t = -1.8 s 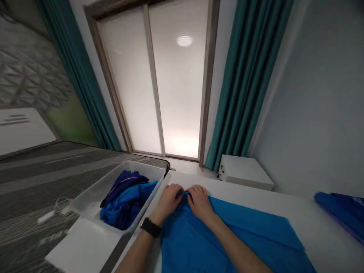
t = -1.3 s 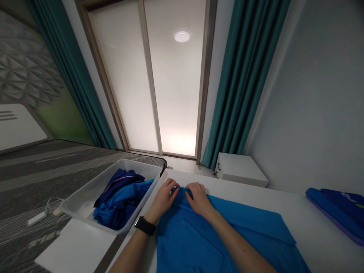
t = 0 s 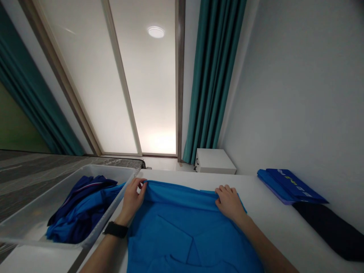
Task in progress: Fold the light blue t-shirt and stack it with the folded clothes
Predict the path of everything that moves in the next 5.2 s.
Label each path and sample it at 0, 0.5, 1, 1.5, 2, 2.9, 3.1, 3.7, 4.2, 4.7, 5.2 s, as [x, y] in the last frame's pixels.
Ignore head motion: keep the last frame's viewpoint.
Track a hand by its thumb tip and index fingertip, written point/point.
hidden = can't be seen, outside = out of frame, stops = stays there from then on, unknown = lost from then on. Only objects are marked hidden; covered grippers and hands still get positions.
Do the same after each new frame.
light blue t-shirt: [189, 230] [191, 229] [194, 229] [193, 222] [193, 220] [191, 226] [193, 227] [194, 227] [192, 229] [192, 218] [192, 216]
left hand: [146, 183]/[147, 182] [146, 184]/[145, 181] [146, 182]/[145, 183] [152, 169]/[151, 169] [152, 171]/[151, 171] [146, 192]/[145, 191] [145, 193]/[144, 193] [146, 193]/[145, 195] [144, 194]/[145, 196] stops
right hand: [220, 197]/[216, 197] [239, 197]/[236, 196] [237, 191]/[239, 190] [228, 174]/[231, 174] [230, 181]/[230, 179] [238, 199]/[236, 196] [240, 200]/[237, 197] [240, 203]/[238, 200] [175, 201]/[170, 202] [152, 183]/[149, 188] [153, 181]/[151, 182]

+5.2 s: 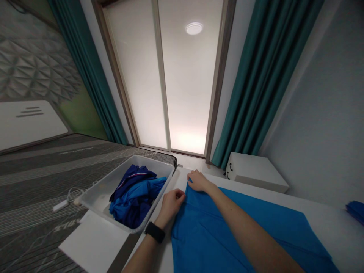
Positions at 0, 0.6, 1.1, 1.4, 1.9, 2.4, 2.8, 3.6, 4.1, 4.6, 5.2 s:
light blue t-shirt: [239, 235] [240, 237] [241, 243] [240, 245] [243, 248] [242, 249] [241, 249] [244, 252] [245, 255] stops
left hand: [184, 196]/[185, 197] [183, 197]/[183, 197] [183, 196]/[183, 196] [183, 195]/[183, 196] [188, 190]/[183, 191] [186, 188]/[183, 191] [185, 191]/[181, 193] [190, 193]/[183, 194] [189, 200]/[185, 198] [186, 202]/[182, 201] [184, 200]/[181, 202]
right hand: [190, 181]/[188, 181] [192, 182]/[188, 179] [204, 209]/[202, 206] [216, 213]/[210, 208] [212, 217]/[212, 210] [209, 210]/[207, 204] [240, 217]/[229, 209] [330, 253]/[316, 245] outside/[324, 270] outside outside

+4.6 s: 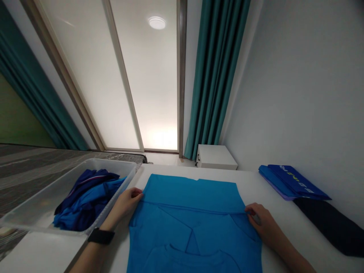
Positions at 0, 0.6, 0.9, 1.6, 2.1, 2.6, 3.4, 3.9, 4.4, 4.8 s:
light blue t-shirt: [195, 223] [193, 224] [193, 222] [193, 215] [192, 217] [195, 220] [192, 215] stops
left hand: [145, 195]/[143, 195] [145, 193]/[143, 196] [147, 184]/[147, 185] [152, 172]/[151, 178] [151, 172]/[150, 178] [147, 187]/[149, 185] [138, 203]/[143, 201] [137, 203]/[141, 203] [141, 199]/[140, 204] [141, 200]/[140, 204]
right hand: [250, 215]/[245, 214] [253, 215]/[249, 217] [244, 199]/[240, 199] [233, 180]/[234, 188] [233, 181]/[236, 189] [234, 194]/[234, 191] [147, 202]/[148, 200] [148, 202]/[148, 204] [148, 193]/[147, 183] [148, 192]/[151, 179]

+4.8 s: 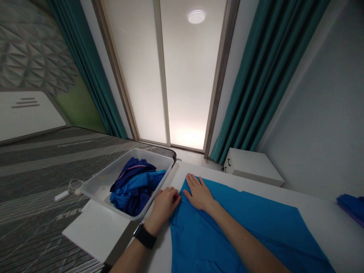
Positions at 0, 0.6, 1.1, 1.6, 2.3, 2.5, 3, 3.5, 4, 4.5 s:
light blue t-shirt: [239, 231] [238, 232] [239, 235] [239, 235] [237, 237] [235, 236] stops
left hand: [179, 197]/[178, 201] [179, 196]/[178, 201] [201, 193]/[206, 191] [211, 192]/[214, 180] [211, 193]/[210, 180] [211, 193]/[210, 180] [211, 193]/[209, 180] [211, 192]/[208, 179] stops
right hand: [185, 190]/[187, 177] [193, 189]/[198, 177] [206, 196]/[204, 183] [218, 198]/[216, 185] [233, 199]/[238, 188] [244, 203]/[250, 192] [273, 215]/[279, 204] [291, 226]/[281, 211] [319, 233]/[301, 221] [312, 237]/[300, 227]

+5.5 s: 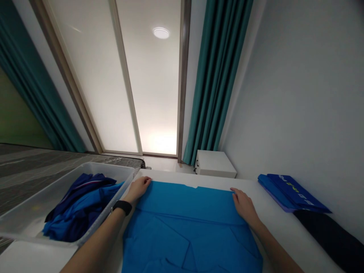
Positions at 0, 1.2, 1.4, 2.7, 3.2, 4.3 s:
light blue t-shirt: [192, 227] [192, 226] [193, 224] [194, 259] stops
left hand: [150, 180]/[151, 181] [151, 180]/[151, 181] [150, 176]/[151, 176] [123, 244]/[126, 241] [123, 248]/[128, 244] [123, 247]/[127, 244]
right hand: [234, 194]/[229, 190] [232, 192]/[234, 197] [234, 186]/[234, 191] [270, 269]/[262, 259] [268, 269]/[260, 261] [268, 269]/[263, 262]

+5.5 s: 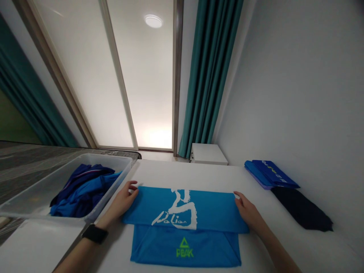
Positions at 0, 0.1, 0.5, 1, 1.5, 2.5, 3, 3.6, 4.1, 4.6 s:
light blue t-shirt: [186, 225] [186, 225] [187, 226] [187, 226] [187, 225] [190, 215] [190, 214] [190, 218] [190, 221] [188, 222]
left hand: [139, 189]/[138, 183] [140, 187]/[138, 183] [140, 186]/[140, 184] [139, 184]/[139, 183] [139, 183]/[139, 184] [126, 213]/[132, 208] [126, 210]/[136, 200] [143, 206]/[148, 191] [145, 204]/[149, 190] [175, 213]/[178, 194]
right hand: [236, 198]/[233, 193] [235, 197]/[232, 192] [236, 199]/[232, 193] [233, 194]/[230, 189] [233, 196]/[231, 191] [131, 214]/[137, 194] [137, 211]/[141, 195] [153, 206]/[158, 191] [179, 204]/[182, 190] [203, 204]/[208, 191]

